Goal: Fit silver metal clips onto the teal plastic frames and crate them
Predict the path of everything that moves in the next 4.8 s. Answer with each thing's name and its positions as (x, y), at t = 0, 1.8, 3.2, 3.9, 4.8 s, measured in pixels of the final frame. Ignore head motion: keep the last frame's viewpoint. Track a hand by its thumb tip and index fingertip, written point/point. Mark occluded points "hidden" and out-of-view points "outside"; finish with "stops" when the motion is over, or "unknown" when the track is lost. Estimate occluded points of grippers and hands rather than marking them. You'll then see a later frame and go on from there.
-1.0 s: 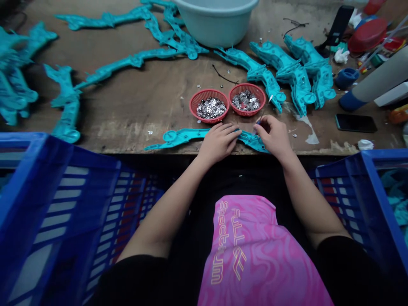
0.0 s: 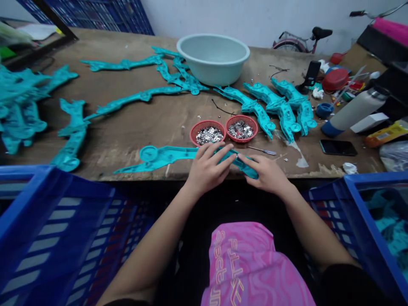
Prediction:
teal plastic frame: (194, 155) (131, 120) hidden hidden hidden
teal plastic frame: (75, 130) hidden (217, 160) stops
left hand: (225, 167)/(237, 157) (178, 143)/(138, 144) (215, 163)/(219, 158) (227, 127)/(230, 130) (239, 129)/(240, 130)
right hand: (248, 174)/(240, 153) (225, 194)/(232, 163) (240, 134)/(240, 135) (246, 129)/(242, 127) (247, 127)/(243, 127)

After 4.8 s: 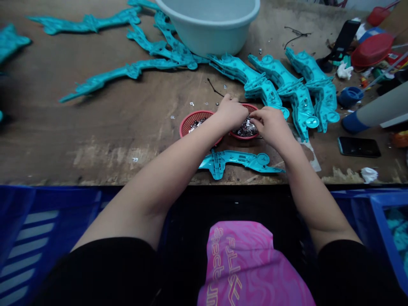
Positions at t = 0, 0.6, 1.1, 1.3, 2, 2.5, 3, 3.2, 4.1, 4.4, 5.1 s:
small silver metal clip: hidden hidden (269, 97) (268, 101) (259, 105) (258, 108) (258, 111) (256, 111) hidden hidden hidden
left hand: (241, 120)/(243, 121) (220, 123)/(219, 126) (241, 122)/(240, 126) (241, 121)/(240, 125) (240, 121)/(238, 124) (216, 121)/(215, 122) (261, 113)/(259, 109) (254, 108)/(249, 106) (238, 143)/(242, 137) (240, 174)/(246, 161) (219, 146)/(223, 140)
right hand: (252, 121)/(246, 119) (256, 110)/(249, 109) (274, 97)/(266, 94) (269, 100)/(260, 97) (262, 106)/(254, 103) (261, 106)/(256, 101) (255, 113)/(254, 110) (257, 112)/(255, 110) (268, 127)/(261, 125) (248, 155)/(242, 154) (245, 161)/(243, 151)

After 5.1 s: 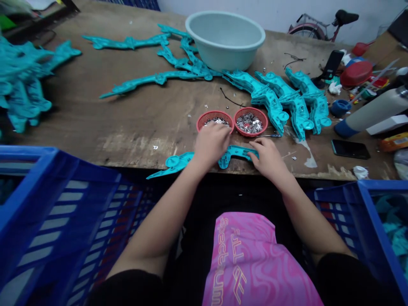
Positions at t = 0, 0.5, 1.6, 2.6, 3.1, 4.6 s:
teal plastic frame: (224, 156) (224, 153) (226, 157) (210, 153) stops
thin metal hand tool: (269, 136) (269, 136) (269, 136) (269, 136) (269, 136) (261, 142)
left hand: (229, 137)/(232, 134) (219, 121)/(222, 120) (240, 138)/(238, 139) (233, 165)/(241, 160) (233, 166)/(242, 160) (231, 165)/(241, 156)
right hand: (250, 152)/(248, 145) (262, 146)/(252, 147) (238, 138)/(235, 138) (241, 154)/(239, 156) (242, 154)/(240, 155) (268, 143)/(264, 140)

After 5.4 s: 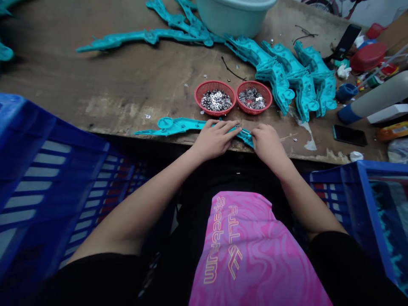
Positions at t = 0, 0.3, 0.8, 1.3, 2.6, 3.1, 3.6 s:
teal plastic frame: (207, 127) (209, 127) (209, 126) (209, 126) (235, 15) outside (227, 2)
thin metal hand tool: (250, 133) (251, 131) (253, 113) (254, 112) hidden hidden (272, 116)
left hand: (231, 139)/(243, 129) (231, 139)/(245, 125) (231, 140)/(241, 130) (230, 140)/(243, 129) (211, 127)/(214, 113) (213, 128)/(210, 108) (245, 153)/(241, 113)
right hand: (254, 135)/(250, 139) (259, 133)/(254, 135) (252, 121)/(247, 120) (254, 122)/(247, 120) (258, 102)/(255, 88) (280, 85)/(273, 73) (243, 148)/(258, 117)

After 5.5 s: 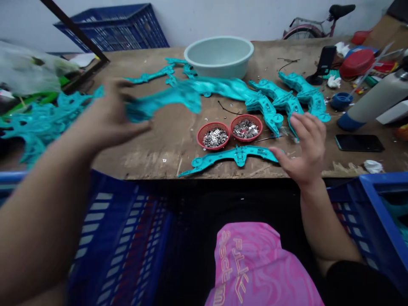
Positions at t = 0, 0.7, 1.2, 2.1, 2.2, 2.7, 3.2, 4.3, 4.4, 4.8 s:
teal plastic frame: (239, 156) (236, 157) (227, 153) (222, 154) (222, 154) (222, 154) (221, 154) (232, 152) (232, 153) (234, 157)
thin metal hand tool: (268, 139) (268, 139) hidden hidden hidden hidden hidden (265, 139) (264, 140) (258, 147)
left hand: (158, 125)/(126, 83) (209, 168)/(207, 152) (203, 168)/(200, 153) (245, 175)/(248, 160) (247, 173)/(249, 157) (246, 171)/(249, 157) (244, 170)/(248, 161) (245, 171)/(248, 165) stops
right hand: (270, 147)/(281, 117) (255, 160)/(252, 149) (240, 139)/(235, 132) (244, 124)/(244, 124) (245, 124)/(244, 124) (247, 127)/(247, 128) (247, 138)/(247, 140) (264, 143)/(269, 140) (263, 146)/(267, 144) (263, 150)/(258, 152)

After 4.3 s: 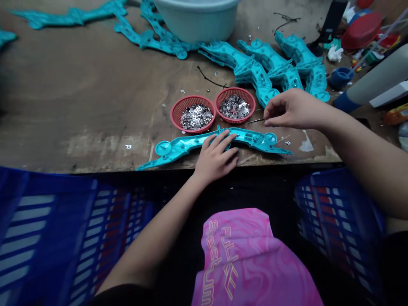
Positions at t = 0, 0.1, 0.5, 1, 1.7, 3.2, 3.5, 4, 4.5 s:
teal plastic frame: (218, 138) (219, 140) (222, 147) (226, 145) (244, 149) stops
thin metal hand tool: (258, 121) (256, 122) (249, 130) (247, 130) hidden hidden hidden hidden hidden
small silver metal clip: hidden hidden hidden hidden hidden (246, 107) (251, 108) (255, 109) hidden
left hand: (234, 158)/(238, 151) (234, 158)/(238, 151) (235, 157)/(237, 151) (234, 157)/(238, 151) (195, 123)/(195, 122) (254, 112)/(246, 114) (258, 111)/(251, 118) (265, 111)/(253, 124) (134, 92)/(134, 98)
right hand: (259, 126)/(264, 122) (256, 130)/(261, 127) (255, 134)/(250, 136) (255, 133)/(248, 134) (260, 122)/(252, 123) (247, 114)/(246, 108) (253, 111)/(251, 109) (253, 115)/(252, 113) (248, 114)/(237, 101)

